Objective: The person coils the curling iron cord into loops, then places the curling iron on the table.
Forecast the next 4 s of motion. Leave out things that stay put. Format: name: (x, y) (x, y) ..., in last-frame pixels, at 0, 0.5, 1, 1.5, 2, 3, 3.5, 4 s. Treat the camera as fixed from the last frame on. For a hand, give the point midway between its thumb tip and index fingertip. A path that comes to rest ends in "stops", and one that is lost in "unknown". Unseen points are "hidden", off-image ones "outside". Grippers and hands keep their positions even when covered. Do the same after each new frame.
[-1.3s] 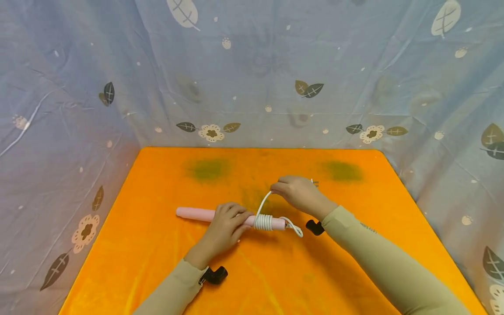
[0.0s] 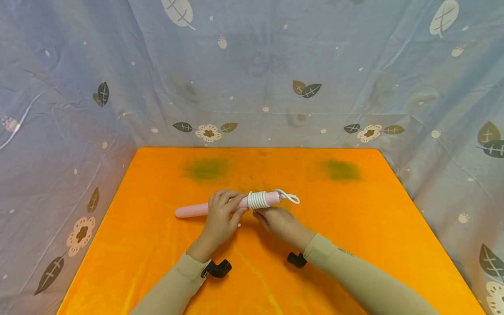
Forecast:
pink curling iron: (228, 206) (229, 205) (228, 204) (228, 204) (230, 210) (233, 220) (235, 215) (228, 208)
white power cord: (258, 200) (259, 200) (256, 198) (258, 198) (263, 207) (264, 223) (264, 218) (259, 207)
left hand: (249, 204) (250, 203) (247, 203) (250, 201) (254, 210) (255, 223) (255, 218) (250, 207)
right hand: (256, 216) (265, 210) (264, 211) (261, 228) (264, 227) (262, 208) (258, 205) (260, 215)

